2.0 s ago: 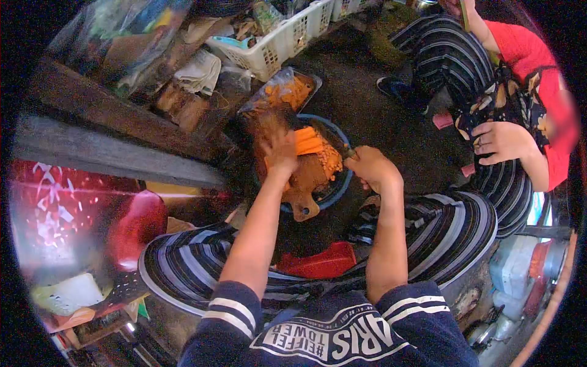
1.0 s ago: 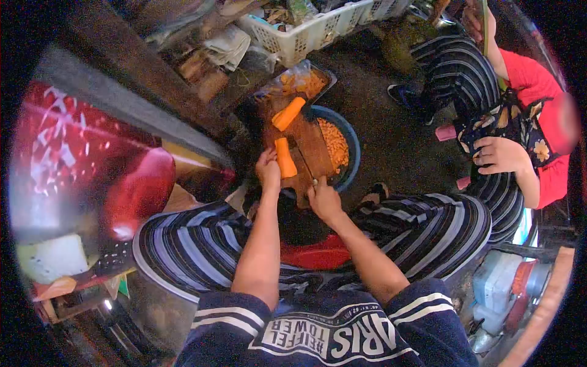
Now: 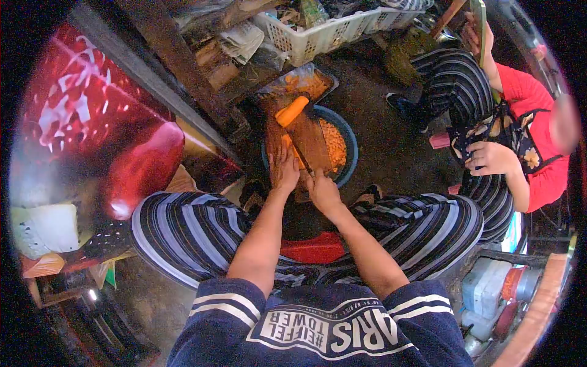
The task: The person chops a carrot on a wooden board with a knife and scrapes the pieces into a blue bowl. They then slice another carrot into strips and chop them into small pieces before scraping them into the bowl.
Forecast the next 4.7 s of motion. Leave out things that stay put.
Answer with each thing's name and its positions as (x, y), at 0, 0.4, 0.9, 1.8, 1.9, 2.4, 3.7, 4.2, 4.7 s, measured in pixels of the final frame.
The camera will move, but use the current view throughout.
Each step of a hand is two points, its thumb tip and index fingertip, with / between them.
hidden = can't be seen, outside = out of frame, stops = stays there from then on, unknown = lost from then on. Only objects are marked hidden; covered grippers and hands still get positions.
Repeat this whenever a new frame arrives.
right hand: (308, 175)/(317, 171) (304, 172)/(316, 171) (304, 177)/(313, 175) (304, 176)/(315, 174) (304, 174)/(315, 172) (300, 179)/(309, 178) stops

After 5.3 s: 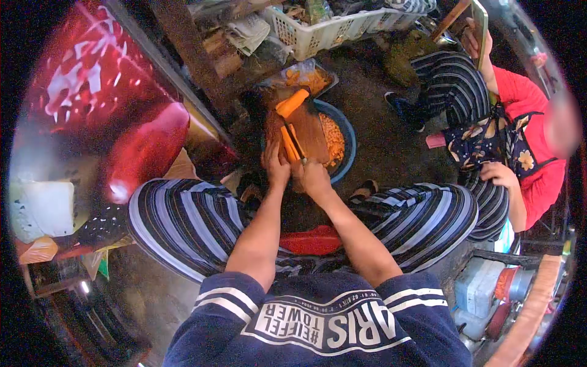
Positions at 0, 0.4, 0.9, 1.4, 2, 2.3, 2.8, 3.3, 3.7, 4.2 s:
kitchen knife with dark blade: (295, 144) (291, 148) (290, 148) (291, 149) (329, 127) (325, 133) (323, 134) (319, 132) stops
peeled carrot piece: (292, 143) (292, 143) (293, 143) (294, 143) (295, 135) (302, 143) (305, 140) (302, 140) stops
left hand: (283, 154)/(281, 142) (289, 162)/(286, 151) (287, 162)/(287, 155) (287, 160)/(287, 152) (303, 151)/(289, 138) (292, 157)/(288, 137) (293, 151)/(291, 134) (289, 148)/(289, 138) stops
right hand: (300, 163)/(309, 166) (298, 170)/(308, 168) (299, 173)/(302, 172) (296, 170)/(305, 166) (331, 148)/(336, 151) (329, 154)/(336, 156) (326, 156)/(334, 157) (322, 155)/(330, 155) (320, 158)/(327, 159) (320, 160)/(327, 161)

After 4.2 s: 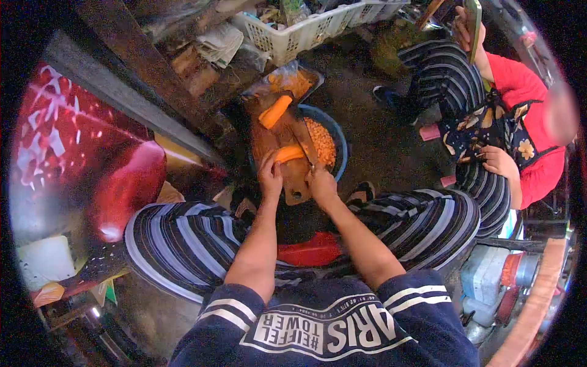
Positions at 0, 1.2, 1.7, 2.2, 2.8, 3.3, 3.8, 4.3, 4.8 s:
kitchen knife with dark blade: (305, 144) (298, 143) (297, 145) (293, 147) (291, 153) stops
right hand: (311, 170)/(318, 169) (309, 166)/(315, 165) (305, 170)/(313, 165) (303, 173)/(311, 169) (302, 178)/(310, 172) (302, 179)/(310, 175) (304, 182)/(312, 179) (305, 180)/(313, 177) (299, 178)/(309, 176)

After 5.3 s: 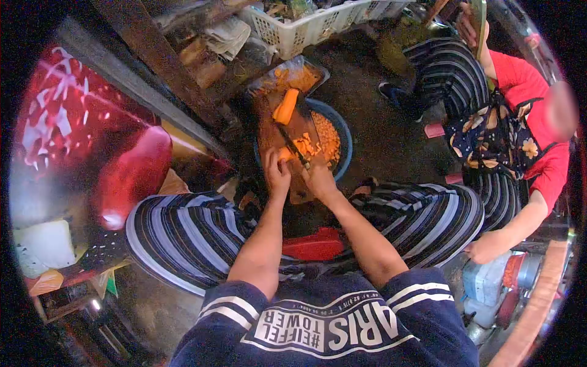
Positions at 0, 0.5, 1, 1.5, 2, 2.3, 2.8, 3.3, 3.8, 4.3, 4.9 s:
kitchen knife with dark blade: (293, 146) (292, 146) (290, 148) (284, 153) (283, 154) (285, 151) (281, 156) (281, 158) (281, 158) (286, 155) (311, 149)
peeled carrot piece: (284, 154) (283, 155) (282, 156) (280, 157) (278, 160) (279, 158) (278, 163) (276, 163) (294, 152) (299, 149) (316, 141)
left hand: (282, 160)/(280, 151) (281, 159)/(279, 153) (282, 159)/(279, 151) (280, 161)/(276, 153) (279, 161)/(276, 155) (280, 161)/(276, 153) (278, 161)/(275, 154) (276, 161)/(271, 154) (276, 161)/(274, 157) (264, 163)/(258, 160) (267, 169)/(263, 176)
right hand: (303, 169)/(311, 169) (300, 171)/(308, 172) (300, 169)/(307, 174) (295, 177)/(303, 175) (294, 178)/(304, 179) (296, 175)/(303, 173) (291, 180)/(299, 180) (292, 178)/(303, 181) (292, 180)/(302, 176) (300, 175)/(307, 175) (325, 169)/(330, 167)

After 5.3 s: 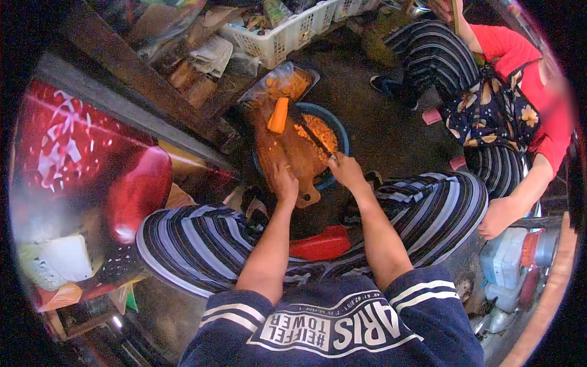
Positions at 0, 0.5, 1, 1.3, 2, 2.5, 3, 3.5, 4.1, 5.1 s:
kitchen knife with dark blade: (316, 139) (328, 137) (325, 140) (328, 141) (343, 139) (293, 168) (318, 141) (312, 157) (298, 164) (349, 142)
thick peeled carrot piece: (278, 115) (278, 115) (278, 115) (278, 115) (278, 115) (282, 109) (279, 111) (267, 121) (261, 121) (282, 140)
left hand: (289, 172)/(284, 162) (321, 154)/(319, 139) (328, 137)/(331, 130) (328, 139)/(332, 136) (308, 126)/(307, 121) (288, 120)/(277, 102) (281, 120)/(272, 105) (270, 131)/(260, 121) (265, 131)/(253, 123) (284, 148)/(274, 141)
right hand: (329, 159)/(337, 161) (332, 149)/(327, 158) (336, 153)/(343, 149) (339, 157)/(343, 145) (359, 153)/(364, 146) (310, 177)/(312, 173) (333, 159)/(335, 158) (332, 173)/(332, 178) (322, 173)/(323, 173) (363, 147)/(372, 152)

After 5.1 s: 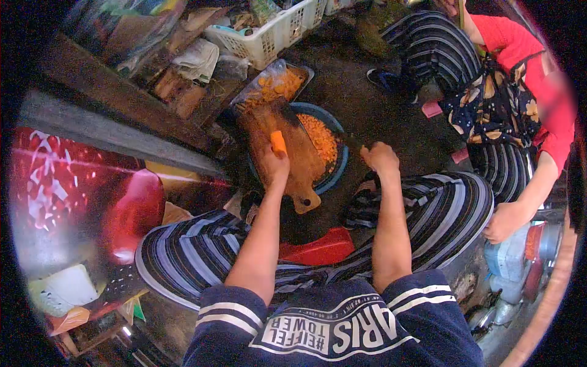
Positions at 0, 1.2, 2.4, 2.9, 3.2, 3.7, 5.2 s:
kitchen knife with dark blade: (349, 143) (311, 138) (294, 149) (292, 147) (289, 145) (289, 149) (286, 151)
left hand: (281, 152)/(269, 145) (294, 170)/(287, 125) (285, 153)/(278, 134) (281, 157)/(276, 136) stops
right hand: (363, 148)/(373, 153) (322, 161)/(329, 155) (303, 172)/(309, 163) (299, 171)/(306, 166) (295, 167)/(304, 168) (295, 171)/(305, 173) (293, 172)/(303, 173)

